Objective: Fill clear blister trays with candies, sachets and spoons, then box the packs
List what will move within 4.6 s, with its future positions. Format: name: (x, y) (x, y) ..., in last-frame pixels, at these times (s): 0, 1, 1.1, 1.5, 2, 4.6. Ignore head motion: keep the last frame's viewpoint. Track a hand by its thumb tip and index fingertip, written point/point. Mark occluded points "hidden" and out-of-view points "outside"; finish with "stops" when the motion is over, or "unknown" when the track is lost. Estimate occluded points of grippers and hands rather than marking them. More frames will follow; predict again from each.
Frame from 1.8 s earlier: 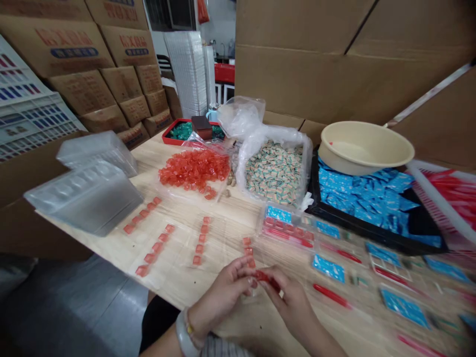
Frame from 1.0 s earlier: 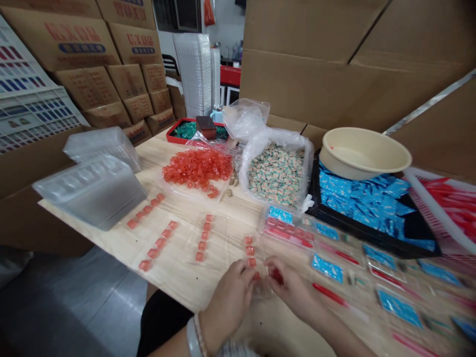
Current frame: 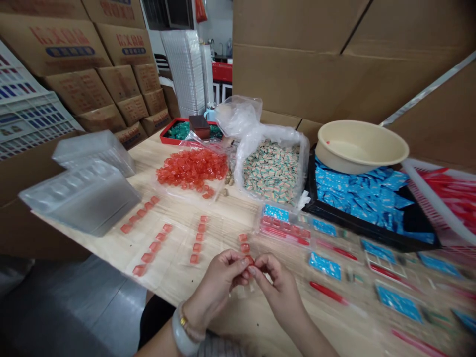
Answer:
clear blister tray with red candies: (199, 239) (199, 239) (199, 239) (199, 239) (199, 239) (215, 250)
handful of red candies: (249, 261) (255, 276) (256, 274) (257, 279) (251, 274) hidden
left hand: (252, 261)/(246, 265) (260, 276)/(255, 284) (258, 275)/(256, 279) (252, 283)/(255, 276) (243, 295)/(254, 292) (216, 264)/(208, 249)
right hand: (252, 268)/(253, 274) (259, 283)/(253, 276) (260, 283)/(255, 276) (269, 283)/(264, 281) (256, 290)/(248, 287) (383, 320)/(381, 310)

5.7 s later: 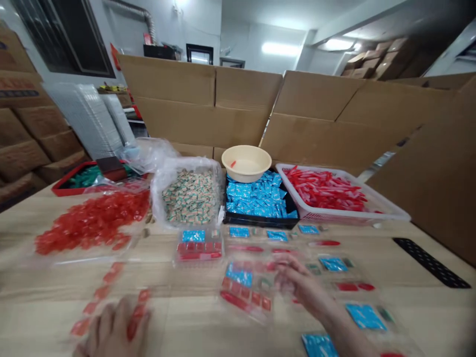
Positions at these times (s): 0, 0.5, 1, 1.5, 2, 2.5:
clear blister tray with red candies: (260, 262) (245, 243) stops
clear blister tray with red candies: (138, 314) (164, 318) (154, 350) (201, 324) (290, 247) (303, 247)
clear blister tray with red candies: (99, 296) (99, 296) (99, 296) (99, 296) (192, 281) (281, 268)
right hand: (277, 269)/(274, 261) (265, 239)/(267, 233) outside/(176, 313) (220, 316)/(221, 315) (309, 232)/(309, 230) (335, 242)/(322, 235)

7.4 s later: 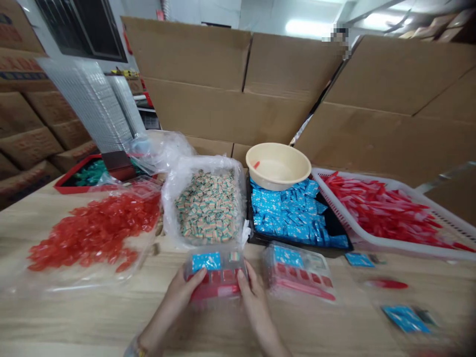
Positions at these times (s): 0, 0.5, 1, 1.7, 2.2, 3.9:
stack of filled blister packs: (216, 277) (258, 308) (312, 270) (320, 270) (339, 285) hidden
short stack of filled blister packs: (299, 274) (299, 274) (302, 292) (315, 294) (340, 318) hidden
left hand: (207, 266)/(206, 258) (250, 307)/(244, 283) (324, 263)/(314, 265) (330, 277)/(328, 282) (306, 289)/(277, 262) unknown
right hand: (240, 272)/(241, 259) (301, 306)/(292, 279) (346, 269)/(336, 255) (357, 275)/(343, 260) outside unknown

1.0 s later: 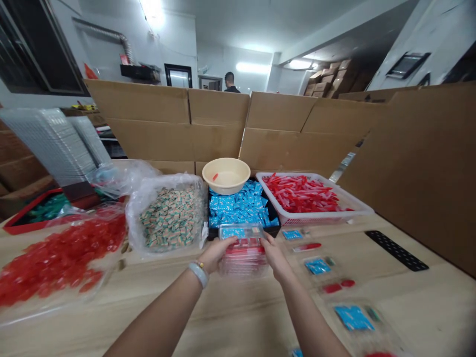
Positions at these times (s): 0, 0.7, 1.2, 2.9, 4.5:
short stack of filled blister packs: (242, 264) (248, 261) (252, 265) hidden hidden
left hand: (241, 233)/(242, 238) (248, 242)/(249, 247) (225, 250)/(217, 242) unknown
right hand: (260, 235)/(259, 229) (267, 238)/(264, 233) (300, 321)/(294, 291) outside outside

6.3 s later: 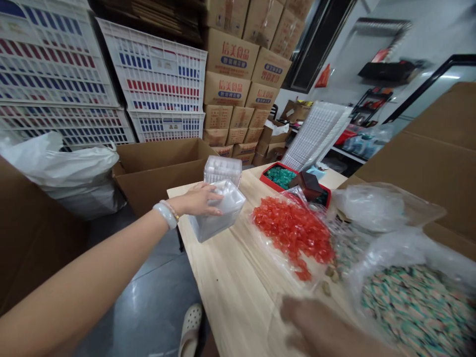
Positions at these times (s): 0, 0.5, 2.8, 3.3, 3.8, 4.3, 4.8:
clear blister tray: hidden hidden (250, 320) (235, 303) (238, 305) (242, 307) (242, 307)
handful of red candies: hidden hidden hidden hidden (318, 264) (314, 276) (323, 329)
left hand: (222, 215)/(224, 200) (221, 211)/(224, 199) (267, 339)/(265, 327) (269, 328)/(264, 321) (289, 255)/(290, 252) (315, 271)/(316, 277) (297, 244)/(296, 230)
right hand: (272, 298)/(270, 298) (231, 206)/(230, 209) outside outside (315, 286)/(304, 279) (322, 275)/(314, 268) (332, 332)/(322, 338)

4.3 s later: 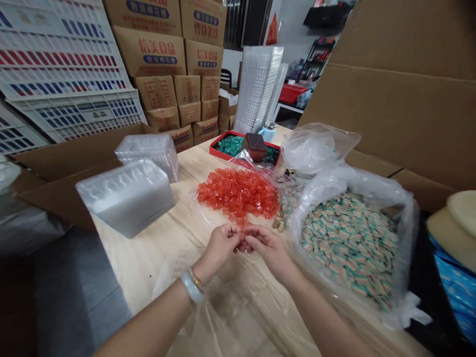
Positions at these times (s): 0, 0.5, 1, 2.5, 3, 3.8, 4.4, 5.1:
handful of red candies: (242, 239) (259, 284) (261, 284) (255, 296) (261, 289) stops
few red candies: hidden hidden hidden (236, 315) (246, 329) (250, 344) (249, 298) (252, 301)
left hand: (244, 234)/(246, 239) (231, 211)/(230, 197) (230, 229)/(232, 230) (240, 314)/(248, 308) (250, 341)/(256, 324) (238, 353)/(245, 340) (223, 333)/(242, 317) (226, 229)/(225, 230)
right hand: (246, 236)/(243, 231) (266, 285)/(259, 293) (264, 275)/(257, 264) (261, 298)/(259, 297) (249, 333)/(246, 346) (253, 349)/(249, 341) (253, 303)/(247, 296) (257, 229)/(251, 225)

